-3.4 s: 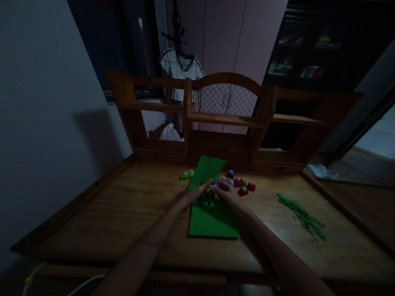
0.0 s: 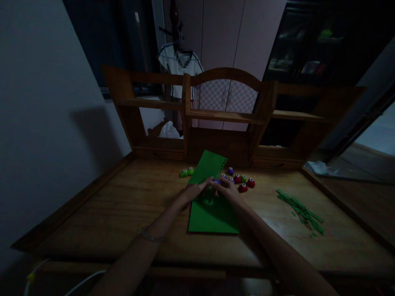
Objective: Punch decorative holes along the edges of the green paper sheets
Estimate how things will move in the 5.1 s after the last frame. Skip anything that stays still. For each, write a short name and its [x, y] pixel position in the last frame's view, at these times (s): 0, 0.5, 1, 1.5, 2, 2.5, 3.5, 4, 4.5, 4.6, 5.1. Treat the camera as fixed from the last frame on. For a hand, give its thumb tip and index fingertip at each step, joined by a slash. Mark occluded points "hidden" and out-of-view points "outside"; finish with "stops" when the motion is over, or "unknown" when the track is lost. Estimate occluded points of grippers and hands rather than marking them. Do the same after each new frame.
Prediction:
purple craft punch: [217, 183] [216, 181] [217, 182] [218, 181] [219, 181] [225, 178] [226, 176] [225, 179] [227, 177] [227, 177] [231, 176]
left hand: [212, 181]/[212, 185] [211, 178]/[206, 191] [211, 179]/[208, 190] [211, 179]/[209, 191] [211, 177]/[207, 190] [208, 174]/[205, 189] stops
right hand: [213, 183]/[215, 187] [214, 183]/[214, 185] [214, 183]/[213, 184] [215, 181]/[215, 187] [215, 181]/[214, 182] [229, 171]/[222, 180] [233, 167]/[225, 176] [227, 174]/[222, 175] [231, 169]/[223, 172] [232, 168]/[223, 172] [237, 167]/[231, 175]

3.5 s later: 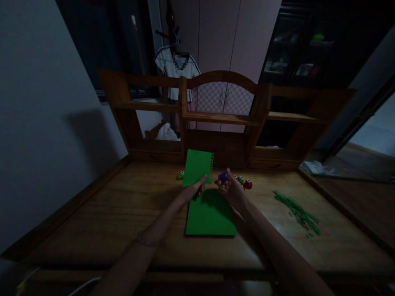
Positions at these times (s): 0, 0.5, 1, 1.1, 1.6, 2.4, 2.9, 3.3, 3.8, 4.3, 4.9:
purple craft punch: [223, 178] [222, 180] [224, 178] [224, 178] [228, 178] [229, 179] [228, 180] [224, 183] [223, 184] stops
right hand: [229, 169]/[221, 178] [224, 175]/[219, 176] [228, 170]/[220, 174] [228, 170]/[220, 174] [234, 168]/[227, 177] [229, 171]/[227, 177] [220, 179]/[224, 179] [215, 185]/[219, 183] [214, 187]/[219, 184] [219, 177]/[218, 184] [219, 177]/[218, 182]

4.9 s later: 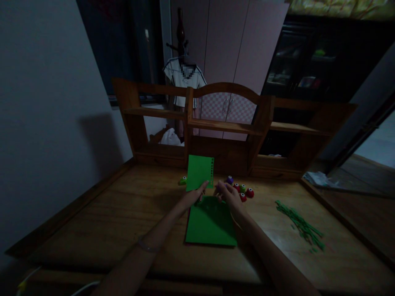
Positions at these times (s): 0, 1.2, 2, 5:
purple craft punch: [223, 193] [219, 190] stops
right hand: [221, 184]/[219, 189] [221, 184]/[218, 191] [213, 192]/[214, 191] [214, 190]/[213, 194]

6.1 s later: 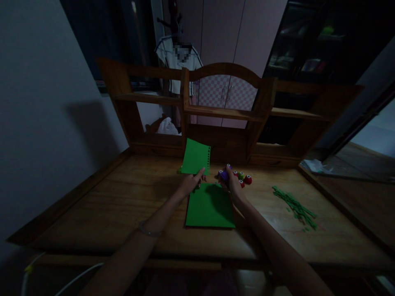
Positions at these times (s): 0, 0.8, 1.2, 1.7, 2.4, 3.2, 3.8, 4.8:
right hand: [230, 166]/[220, 180] [228, 167]/[219, 181] [227, 169]/[219, 183] [226, 168]/[221, 177] [218, 175]/[217, 175] stops

